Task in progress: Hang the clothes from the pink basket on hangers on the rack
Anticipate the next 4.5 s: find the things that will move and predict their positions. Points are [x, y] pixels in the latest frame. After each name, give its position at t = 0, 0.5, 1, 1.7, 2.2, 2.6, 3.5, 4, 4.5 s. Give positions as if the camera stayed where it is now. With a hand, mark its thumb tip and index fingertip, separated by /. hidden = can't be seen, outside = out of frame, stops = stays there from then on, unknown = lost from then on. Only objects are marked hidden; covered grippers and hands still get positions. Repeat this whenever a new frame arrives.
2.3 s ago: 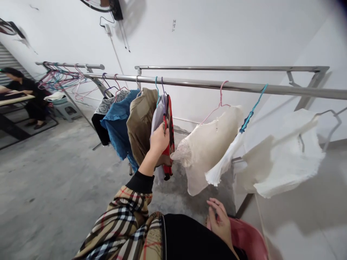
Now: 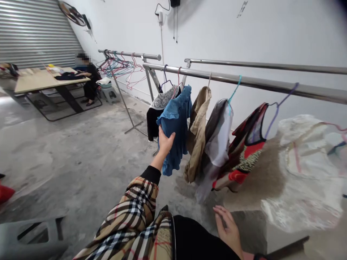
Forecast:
black top with white lace collar: [155, 116] [155, 116] [158, 117] [163, 119] [150, 120] [151, 119] [162, 115] [160, 116] [160, 117]
blue ruffled blouse: [175, 129] [170, 121] [180, 129] [181, 128] [176, 129] [177, 128] [179, 122] [178, 127] [178, 129]
left hand: [174, 133]/[162, 123] [174, 146]/[180, 141] [157, 116]/[156, 108] [164, 110]/[168, 107] [155, 111]/[158, 108] [154, 110]/[156, 106] [155, 117]/[153, 116] [153, 118]/[154, 116] [148, 116]/[148, 114]
right hand: [217, 215]/[213, 210] [170, 152]/[179, 143] [190, 149]/[191, 148] [185, 150]/[186, 151] [184, 150]/[184, 151] [183, 150]/[183, 150] [182, 150]/[181, 154] [183, 152]/[181, 154] [180, 153]/[178, 154]

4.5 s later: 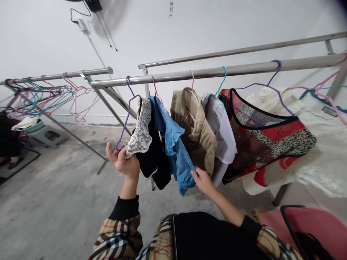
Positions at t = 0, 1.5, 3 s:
black top with white lace collar: [149, 143] [148, 134] [151, 134]
blue ruffled blouse: [173, 144] [165, 130] [165, 130]
left hand: [132, 149]/[132, 147] [144, 150]/[147, 147] [147, 155]/[148, 155]
right hand: [191, 170]/[188, 172] [141, 143]/[143, 146] [137, 143]/[137, 138]

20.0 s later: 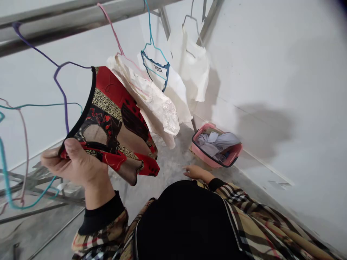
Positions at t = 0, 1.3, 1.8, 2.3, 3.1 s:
red patterned top: [117, 129] [188, 169] [250, 129] [247, 125] [241, 117]
cream lace top: [152, 101] [152, 101] [152, 101] [158, 103] [161, 100]
left hand: [74, 146]/[63, 158] [193, 175]/[184, 172] [150, 127]/[139, 120] [167, 102]/[148, 87] [171, 109]/[159, 105]
right hand: [184, 175]/[182, 171] [183, 173]/[184, 172] [294, 121]/[277, 115] unknown

